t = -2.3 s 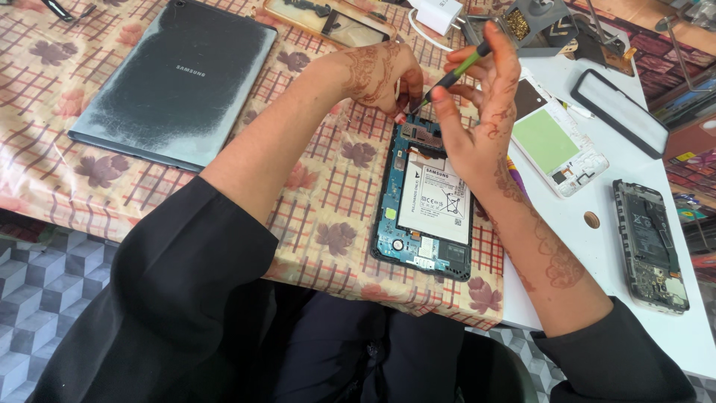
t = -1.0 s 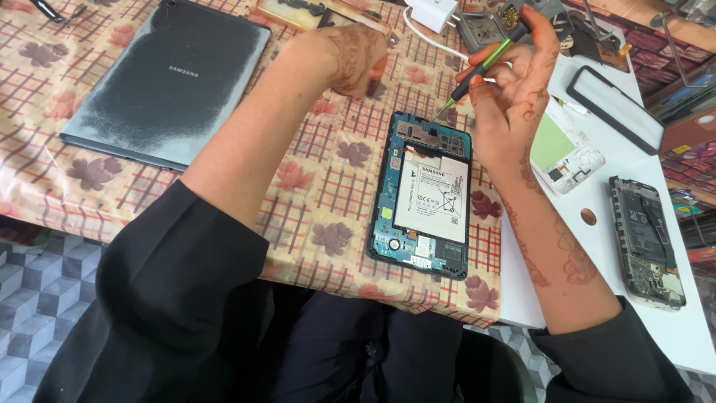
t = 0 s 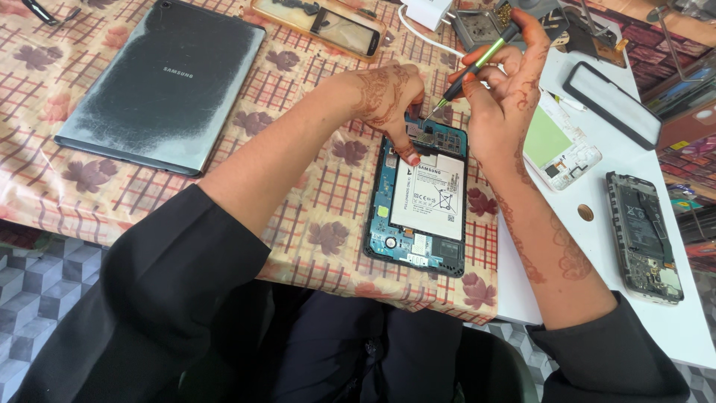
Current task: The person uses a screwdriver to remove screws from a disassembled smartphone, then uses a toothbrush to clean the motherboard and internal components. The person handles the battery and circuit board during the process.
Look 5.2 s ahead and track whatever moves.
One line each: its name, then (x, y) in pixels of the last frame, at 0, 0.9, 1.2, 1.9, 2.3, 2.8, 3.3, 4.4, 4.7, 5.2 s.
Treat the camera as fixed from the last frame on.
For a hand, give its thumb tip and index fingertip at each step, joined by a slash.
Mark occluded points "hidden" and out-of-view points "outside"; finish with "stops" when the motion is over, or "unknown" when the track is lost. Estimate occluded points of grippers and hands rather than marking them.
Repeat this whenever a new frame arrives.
green and black screwdriver: (473, 68) (493, 69) (468, 99) (460, 104) (459, 118) stops
left hand: (409, 164)/(397, 122) (410, 166)/(390, 124) (408, 168)/(400, 118) (413, 156)/(410, 112) (409, 133)/(402, 109) (403, 130)/(395, 109) (411, 121)/(402, 99) (408, 118)/(400, 105) (406, 115)/(415, 91) (407, 119)/(402, 101)
right hand: (472, 81)/(516, 23) (478, 70)/(522, 21) (457, 103)/(462, 79) (455, 112)/(458, 95) (452, 96)/(445, 93) (428, 123)/(432, 101) (428, 167)/(424, 111) (425, 158)/(430, 105) (425, 160)/(427, 111) (428, 154)/(430, 113)

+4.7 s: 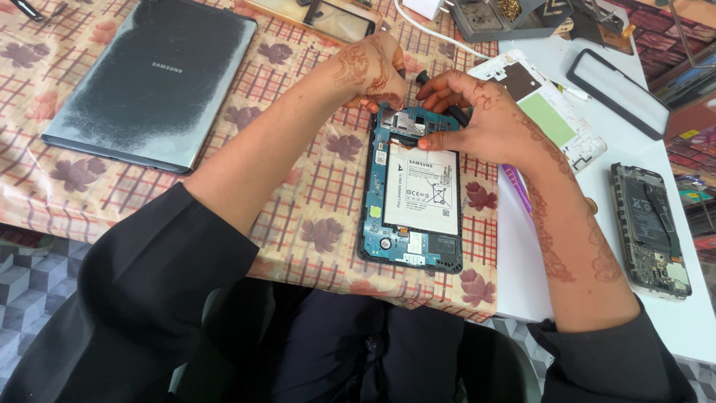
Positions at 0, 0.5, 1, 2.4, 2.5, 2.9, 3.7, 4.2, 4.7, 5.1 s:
left hand: (401, 106)/(410, 80) (403, 109)/(397, 91) (402, 114)/(403, 89) (394, 107)/(404, 91) (390, 105)/(401, 87) (393, 98)/(406, 84) (374, 114)/(375, 102) (366, 107)/(371, 95) (362, 104)/(369, 94) (359, 103)/(367, 94)
right hand: (420, 152)/(423, 101) (423, 145)/(425, 102) (422, 139)/(428, 109) (407, 223)/(383, 178) (410, 217)/(386, 175) (417, 187)/(393, 164) (402, 156)/(411, 105) (404, 115)/(396, 92) (400, 106)/(384, 91) (393, 102)/(389, 90)

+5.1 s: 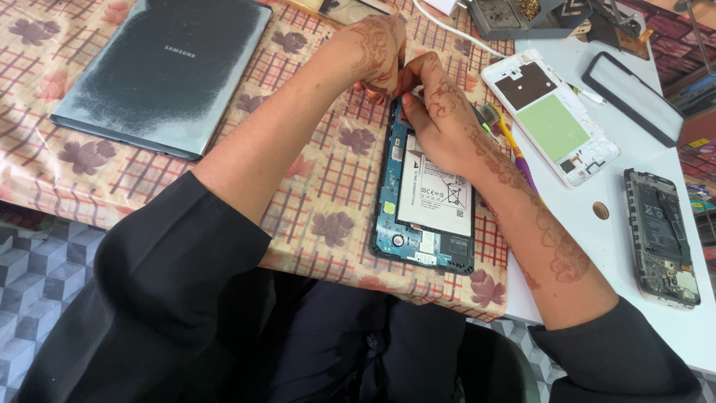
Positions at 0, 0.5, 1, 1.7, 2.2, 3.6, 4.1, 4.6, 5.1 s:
blue C-shaped motherboard: (393, 180) (393, 181) (388, 183) (392, 186) (404, 176) (343, 91) (377, 83) (396, 163) (408, 214)
black phone chassis with white Samsung battery: (428, 188) (428, 188) (428, 188) (428, 188) (430, 193) (426, 178) (430, 104) (448, 67) (448, 67)
yellow and purple toothbrush: (521, 166) (521, 166) (521, 166) (521, 166) (521, 166) (521, 166) (521, 166) (521, 166) (534, 138)
left hand: (372, 97)/(381, 89) (380, 105)/(386, 93) (386, 90)/(396, 87) (384, 102)/(375, 94) (411, 109)/(396, 94) outside outside (445, 73)/(434, 76) (419, 113)/(425, 75)
right hand: (409, 97)/(405, 85) (401, 95)/(406, 80) (447, 268)/(442, 207) (446, 269)/(448, 258) (452, 264)/(463, 241) (412, 275)/(420, 226) (419, 168)/(420, 136) (522, 73)/(534, 53) (534, 127)/(527, 107)

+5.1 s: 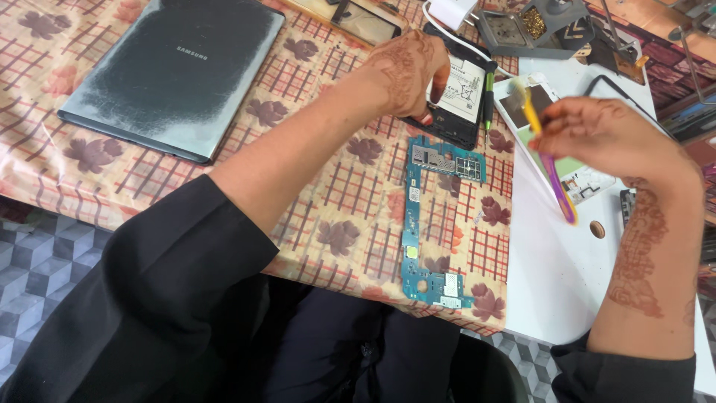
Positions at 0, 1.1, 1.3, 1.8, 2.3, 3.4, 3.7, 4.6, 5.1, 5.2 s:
blue C-shaped motherboard: (413, 222) (405, 212) (405, 211) (395, 208) (392, 205) (398, 207) (399, 206) (366, 202) (390, 216) (389, 216)
yellow and purple toothbrush: (547, 154) (565, 138) (560, 151) (575, 155) (574, 173) (568, 179) (579, 176) (588, 178) (579, 174) (579, 162)
left hand: (429, 123)/(437, 87) (430, 160)/(429, 127) (433, 159)/(431, 127) (423, 163)/(432, 126) (420, 160)/(428, 125) (421, 157)/(428, 121) (425, 155)/(431, 114) (415, 159)/(425, 133) (419, 166)/(423, 129) (419, 167)/(423, 127)
right hand: (540, 143)/(534, 123) (548, 160)/(541, 137) (541, 172)/(532, 148) (548, 172)/(542, 151) (553, 189)/(544, 170) (553, 190)/(545, 168) (564, 186)/(554, 165) (559, 186)/(549, 168) (558, 184)/(550, 164) (560, 175)/(555, 154)

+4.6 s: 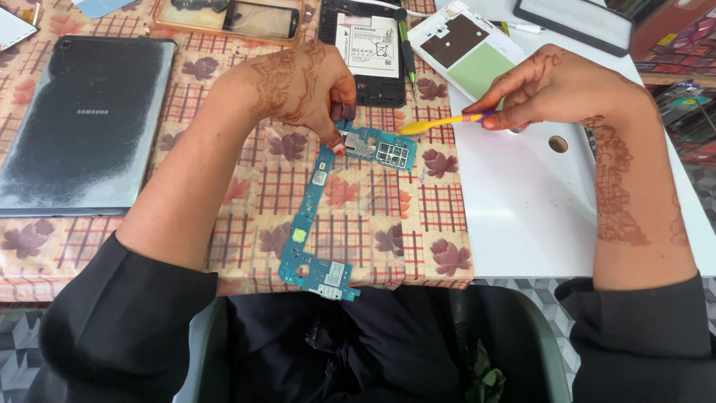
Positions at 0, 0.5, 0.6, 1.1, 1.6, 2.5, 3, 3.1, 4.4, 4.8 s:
blue C-shaped motherboard: (310, 205) (336, 211) (335, 211) (337, 212) (335, 214) (327, 197) (330, 194) (331, 195) (331, 201) (330, 202)
yellow and purple toothbrush: (477, 116) (476, 114) (473, 102) (475, 108) (471, 116) (447, 107) (440, 105) (441, 105) (420, 107) (411, 109)
left hand: (333, 149)/(335, 119) (337, 154)/(331, 115) (338, 156)/(330, 113) (340, 157)/(330, 120) (334, 158)/(322, 121) (334, 143)/(326, 113) (337, 149)/(323, 108) (338, 150)/(324, 108) (325, 153)/(316, 114) (324, 153)/(305, 121)
right hand: (488, 125)/(474, 111) (487, 124)/(475, 106) (487, 114)/(476, 94) (476, 111)/(480, 107) (473, 119)/(471, 111) (455, 118)/(440, 102) (448, 116)/(432, 98) (449, 115)/(432, 96) (429, 119)/(416, 101) (416, 122)/(403, 106)

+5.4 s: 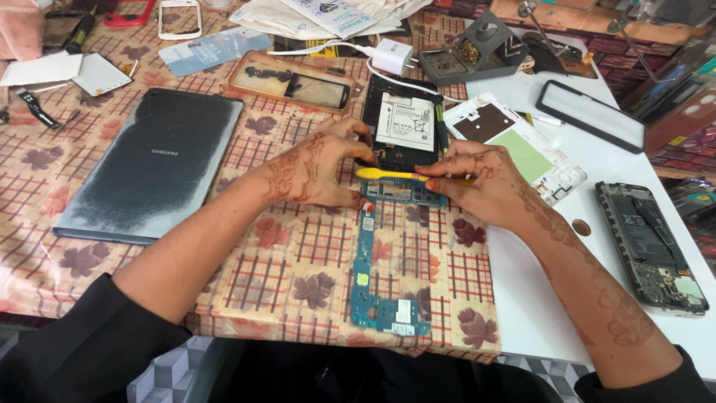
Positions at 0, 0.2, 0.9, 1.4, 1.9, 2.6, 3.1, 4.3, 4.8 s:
yellow and purple toothbrush: (424, 177) (423, 178) (423, 209) (432, 196) (447, 179) (437, 193) (433, 185) (419, 192) (455, 196)
left hand: (366, 214)/(373, 161) (352, 242)/(375, 164) (351, 248)/(374, 170) stops
right hand: (432, 189)/(418, 173) (431, 191)/(416, 174) (431, 221)/(414, 205) (439, 205)/(424, 191) (459, 188)/(445, 175) (446, 202)/(432, 187) (442, 197)/(428, 182) (430, 205)/(416, 189) (462, 205)/(450, 191)

